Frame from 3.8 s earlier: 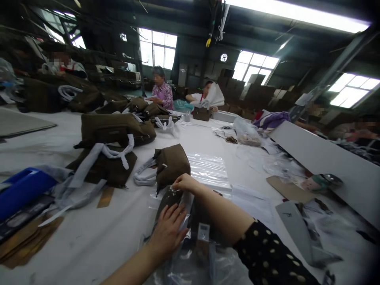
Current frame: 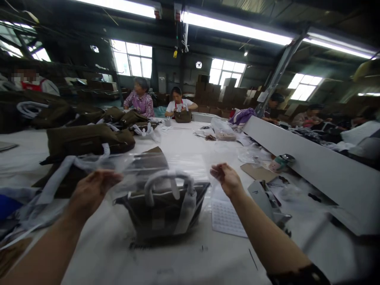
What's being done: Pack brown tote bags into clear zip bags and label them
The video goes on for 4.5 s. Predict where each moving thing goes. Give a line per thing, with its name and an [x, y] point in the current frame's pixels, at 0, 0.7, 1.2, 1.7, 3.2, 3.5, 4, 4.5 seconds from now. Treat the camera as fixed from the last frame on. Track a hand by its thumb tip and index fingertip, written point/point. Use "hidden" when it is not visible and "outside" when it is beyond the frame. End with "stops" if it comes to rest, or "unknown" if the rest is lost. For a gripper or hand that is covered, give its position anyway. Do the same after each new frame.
brown tote bag: [161, 209] [175, 210] [177, 211] [179, 208] [176, 203] [178, 204] [180, 201] [182, 200]
clear zip bag: [163, 194] [174, 233] [178, 235] [182, 232] [179, 218] [184, 226] [184, 222] [184, 220]
left hand: [110, 169]/[115, 171] [129, 275]/[138, 268] [126, 275]/[131, 275] [175, 221]/[172, 221] [176, 232]/[184, 219] [176, 232]/[183, 220] [178, 228]/[184, 216] [183, 268]/[183, 233]
right hand: [221, 158]/[218, 165] [225, 255]/[220, 253] outside outside [285, 219]/[292, 226] [192, 216]/[196, 216] [203, 187]/[203, 178] [208, 241]/[202, 242]

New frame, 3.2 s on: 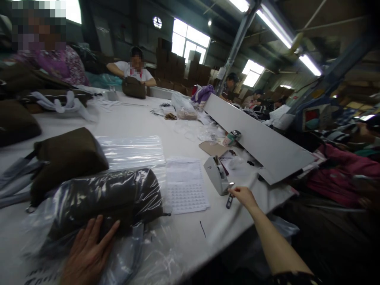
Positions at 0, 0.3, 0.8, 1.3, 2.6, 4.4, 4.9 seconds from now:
brown tote bag: [107, 204] [106, 207] [113, 200] [114, 200] [97, 223] hidden [111, 202]
clear zip bag: [113, 222] [115, 233] [119, 225] [116, 224] [89, 246] hidden [108, 215]
left hand: [111, 240]/[118, 222] [110, 240]/[118, 223] [111, 235]/[119, 217] outside/[110, 244] [65, 245]/[76, 245] unknown
right hand: [229, 188]/[233, 193] [121, 221]/[130, 217] [148, 175]/[148, 165] [149, 238]/[143, 241] [132, 263]/[132, 262] [230, 174]/[232, 170] [233, 192]/[240, 195]

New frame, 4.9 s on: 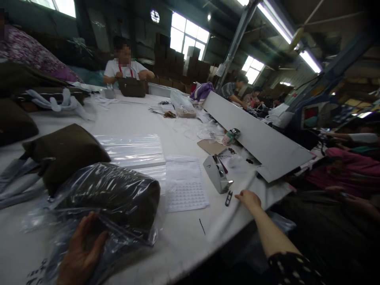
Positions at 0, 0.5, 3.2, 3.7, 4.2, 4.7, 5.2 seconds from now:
brown tote bag: [110, 202] [103, 214] hidden hidden hidden hidden hidden
clear zip bag: [107, 215] [96, 229] hidden hidden hidden hidden hidden
brown tote bag: [66, 152] [66, 152] [66, 152] [63, 155] [53, 164] [95, 210] [81, 260]
left hand: [105, 232]/[89, 216] [97, 238]/[75, 222] [19, 235]/[25, 231] outside [16, 69]/[35, 70] outside outside
right hand: [232, 192]/[239, 195] [80, 239]/[94, 229] unknown

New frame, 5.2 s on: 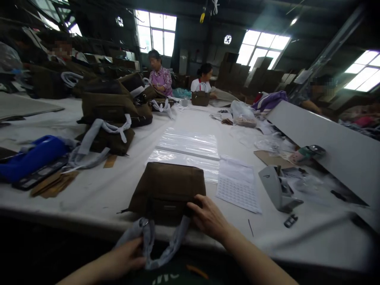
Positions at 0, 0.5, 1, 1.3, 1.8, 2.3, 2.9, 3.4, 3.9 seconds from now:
brown tote bag: [169, 191] [170, 193] [176, 187] [179, 186] [177, 189] [177, 193] [177, 195] [176, 181] [176, 181]
left hand: [140, 257]/[140, 254] [114, 225]/[110, 230] [156, 179]/[155, 169] [160, 175]/[162, 165] [165, 182]/[165, 166] [167, 183]/[177, 174] [168, 170]/[175, 165] [184, 144]/[185, 142] [182, 148]/[182, 143]
right hand: [196, 218]/[188, 205] [198, 229]/[201, 223] [211, 217]/[205, 208] [202, 188]/[203, 189] [198, 183]/[193, 168] [192, 178]/[190, 167] [188, 173]/[190, 162] [195, 165]/[196, 157] [197, 167]/[197, 158]

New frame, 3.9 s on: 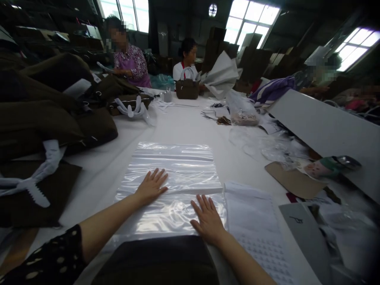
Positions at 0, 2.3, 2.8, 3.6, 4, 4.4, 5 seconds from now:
brown tote bag: [157, 263] [157, 263] [157, 263] [157, 263] outside outside outside
clear zip bag: [169, 198] [167, 203] [147, 196] [153, 262] outside outside [156, 278]
left hand: [166, 187]/[166, 175] [95, 217]/[98, 218] [16, 203]/[49, 184] outside outside outside unknown
right hand: [193, 222]/[192, 202] [220, 212]/[220, 214] [279, 224]/[257, 190] outside/[227, 271] outside outside outside

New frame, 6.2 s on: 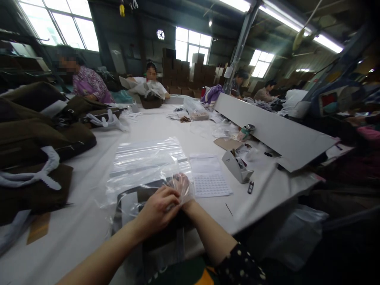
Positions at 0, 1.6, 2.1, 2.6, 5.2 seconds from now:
brown tote bag: [148, 214] [158, 222] [153, 212] [145, 194] [156, 189]
clear zip bag: [150, 198] [156, 221] [152, 205] [144, 175] [150, 177]
left hand: [179, 206]/[180, 210] [93, 269]/[92, 273] unknown
right hand: [166, 188]/[166, 188] [206, 234]/[210, 244] unknown

